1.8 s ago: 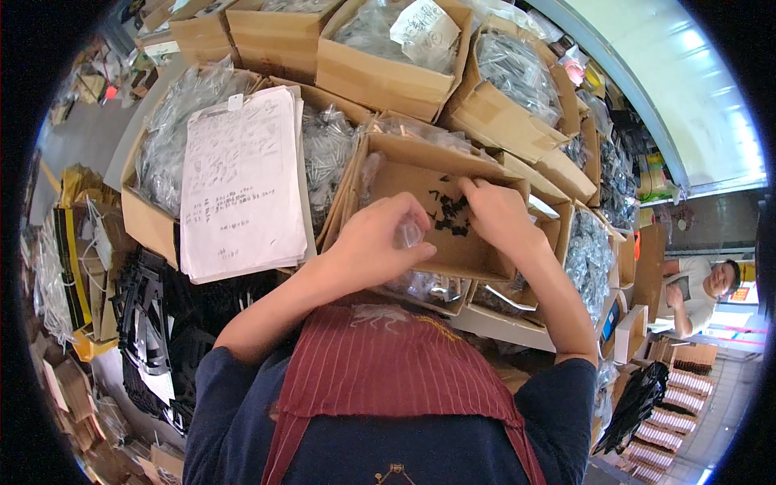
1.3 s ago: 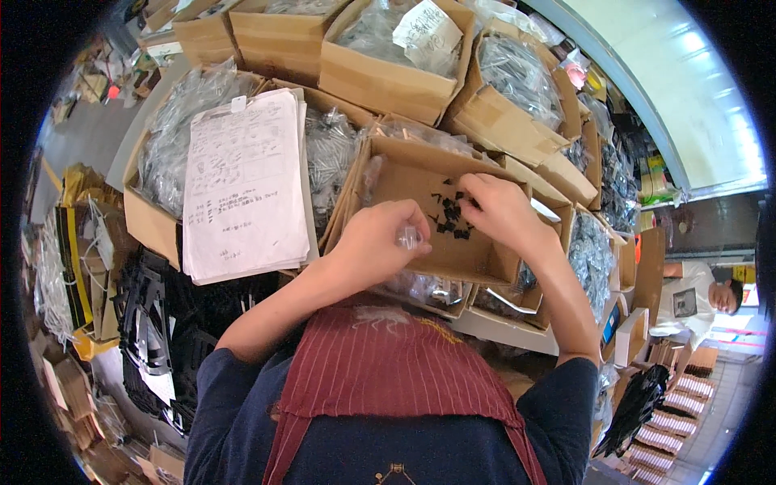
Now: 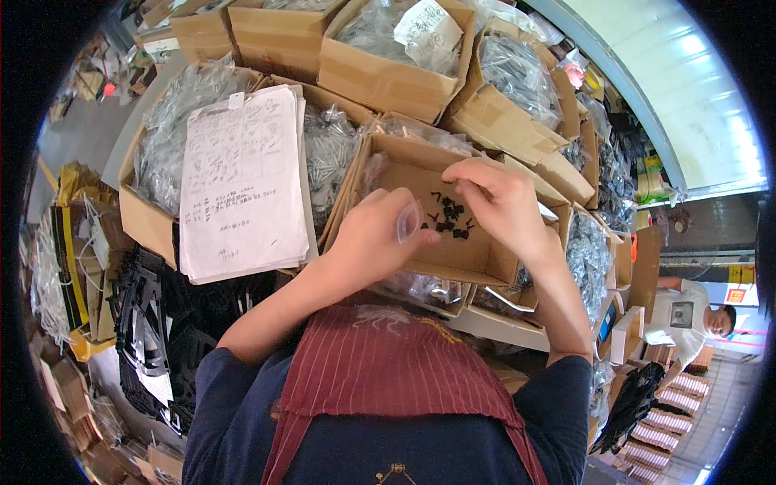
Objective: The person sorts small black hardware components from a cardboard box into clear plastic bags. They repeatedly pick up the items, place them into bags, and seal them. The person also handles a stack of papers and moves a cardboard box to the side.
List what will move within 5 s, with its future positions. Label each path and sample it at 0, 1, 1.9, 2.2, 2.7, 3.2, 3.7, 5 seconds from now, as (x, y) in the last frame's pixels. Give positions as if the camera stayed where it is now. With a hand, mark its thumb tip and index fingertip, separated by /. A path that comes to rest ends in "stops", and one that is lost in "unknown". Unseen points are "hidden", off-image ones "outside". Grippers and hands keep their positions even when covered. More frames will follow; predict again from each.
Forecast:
clear zip bag: (407, 222) (413, 224) (408, 223) (404, 220) (407, 222) (419, 238) (403, 222) (400, 223)
left hand: (424, 236)/(409, 220) (429, 238)/(418, 224) (434, 245)/(422, 235) (431, 240)/(419, 233) (431, 242)/(421, 235) (439, 253)/(430, 236) (429, 238)/(420, 224) (422, 249)/(412, 237)
right hand: (461, 194)/(446, 182) (458, 213)/(460, 197) (479, 208)/(467, 189) (470, 211)/(463, 192) (464, 243)/(463, 237) (448, 235)/(443, 219) (453, 219)/(444, 191) (432, 222)/(428, 199)

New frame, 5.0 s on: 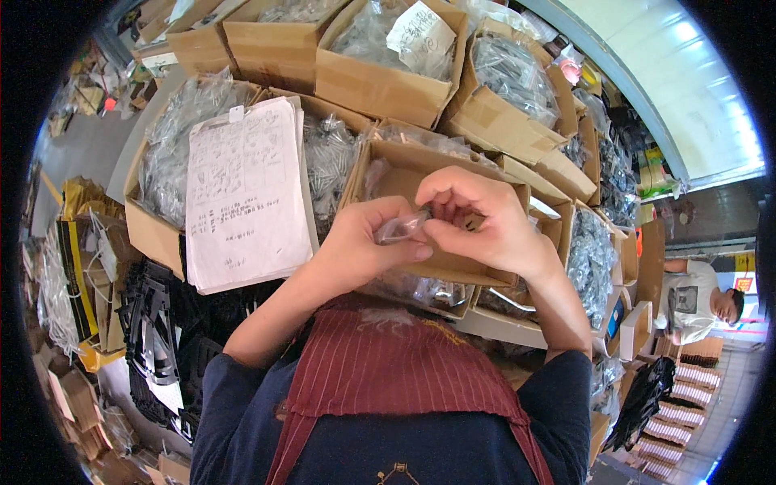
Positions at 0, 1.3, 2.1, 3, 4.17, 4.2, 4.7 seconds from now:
clear zip bag: (400, 228) (373, 215) (364, 213) (400, 237) (324, 207) (322, 206) (312, 202)
left hand: (423, 253)/(413, 242) (412, 227)/(393, 222) (396, 225)/(389, 211) (429, 260)/(429, 238) (366, 209)/(351, 203) (363, 207)/(349, 202) (349, 200)/(339, 198)
right hand: (431, 226)/(426, 203) (469, 242)/(469, 236) (438, 240)/(442, 235) (446, 224)/(437, 217) (445, 232)/(445, 225) (447, 227)/(447, 222) (457, 195)/(455, 186)

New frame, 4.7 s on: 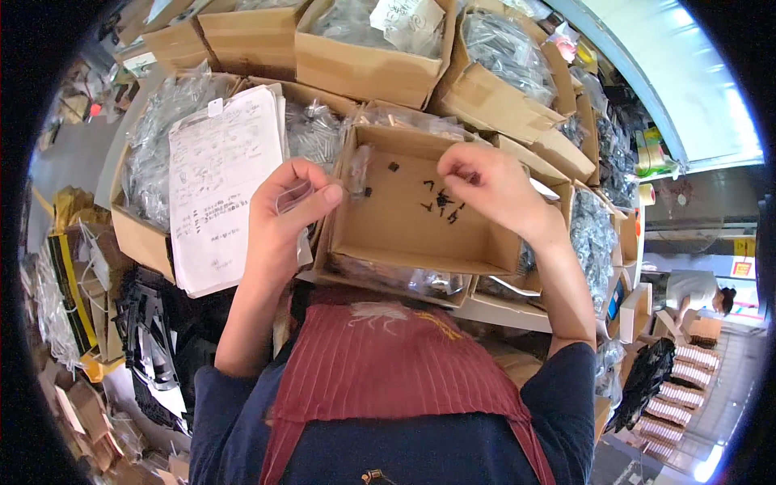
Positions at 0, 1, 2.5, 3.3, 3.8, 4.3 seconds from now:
clear zip bag: (293, 196) (279, 195) (376, 186) (436, 179) (408, 207) (409, 230)
small clear hardware packet: (359, 171) (357, 171) hidden (378, 234) hidden hidden
left hand: (333, 192)/(322, 189) (288, 162)/(284, 154) (423, 174)/(416, 138) (365, 198)/(378, 188) (380, 178)/(414, 152) (425, 239)/(415, 212)
right hand: (450, 179)/(447, 170) (378, 148)/(378, 144) (413, 203)/(386, 174) (456, 141)/(447, 135) (448, 211)/(445, 180) (457, 249)/(418, 232)

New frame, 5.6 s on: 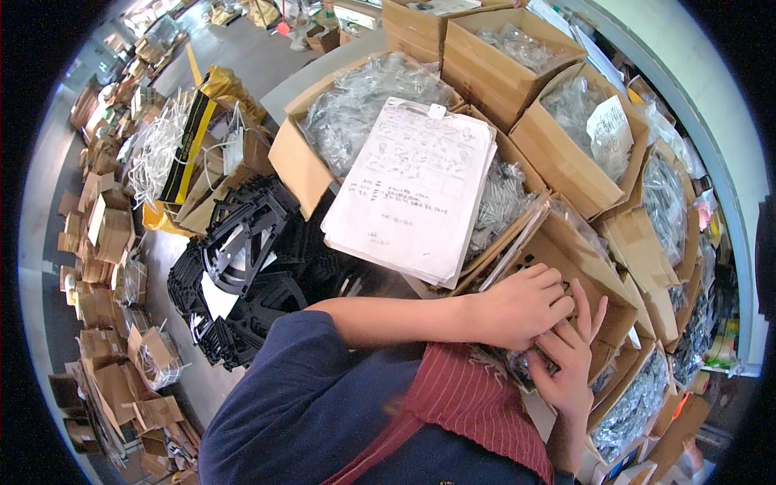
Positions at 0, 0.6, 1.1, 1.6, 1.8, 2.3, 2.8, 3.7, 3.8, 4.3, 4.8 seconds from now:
left hand: (532, 330)/(557, 308) (543, 301)/(547, 288) (541, 305)/(543, 291) (522, 291)/(522, 284) (514, 285)/(512, 277) (523, 292)/(520, 278) (510, 280)/(510, 274) (529, 300)/(524, 281) stops
right hand: (541, 355)/(534, 329) (577, 329)/(577, 309) (559, 340)/(564, 310) (527, 322)/(547, 288) (521, 315)/(542, 285) (523, 311)/(542, 287) stops

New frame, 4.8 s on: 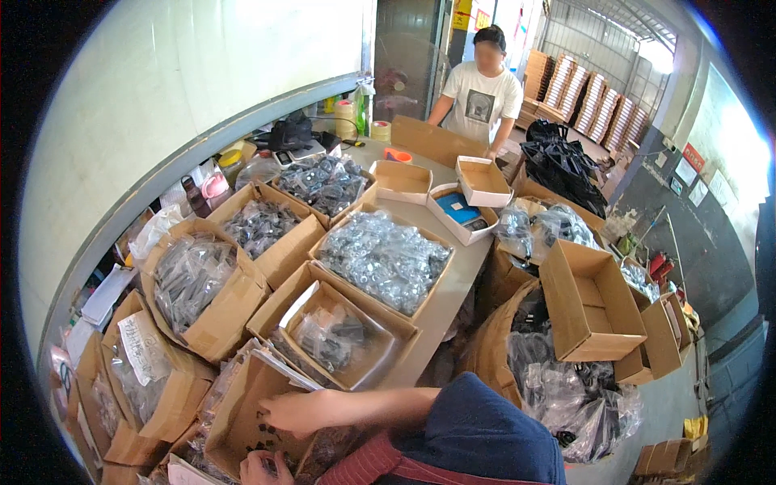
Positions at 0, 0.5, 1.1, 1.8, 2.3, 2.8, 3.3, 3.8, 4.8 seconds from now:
clear zip bag: (269, 466) (270, 466) (271, 465) (270, 466) outside outside outside outside outside
left hand: (279, 452)/(267, 456) (277, 458)/(267, 461) (279, 459)/(269, 462) (279, 455)/(267, 458) (279, 454)/(267, 456) outside outside outside outside/(287, 482)
right hand: (298, 432)/(277, 419) (297, 432)/(277, 418) (305, 435)/(275, 419) (306, 435)/(270, 419) (304, 433)/(274, 415) (291, 411)/(274, 409) (300, 409)/(288, 410) (304, 413)/(290, 415) (288, 400)/(273, 403)

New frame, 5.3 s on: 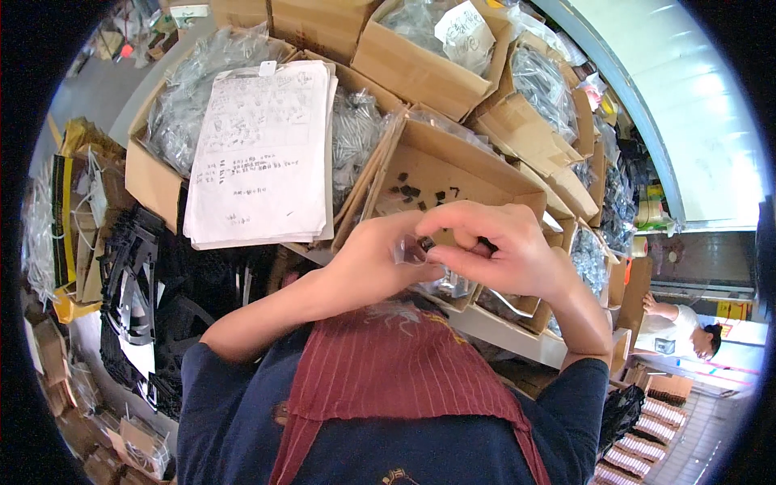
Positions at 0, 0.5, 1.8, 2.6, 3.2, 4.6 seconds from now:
clear zip bag: (409, 250) (417, 242) (400, 226) (348, 192) (377, 205) (419, 140)
bunch of small black hardware parts: (427, 245) hidden hidden (407, 192) (450, 174) (417, 163)
left hand: (437, 273)/(430, 251) (445, 263)/(442, 242) (429, 243)/(420, 231) (391, 199)/(378, 190) (415, 222)/(402, 211) (408, 171)/(412, 145)
right hand: (447, 252)/(428, 224) (463, 242)/(416, 216) (448, 209)/(435, 204) (425, 205)/(420, 180) (443, 180)/(443, 174) (444, 161)/(426, 175)

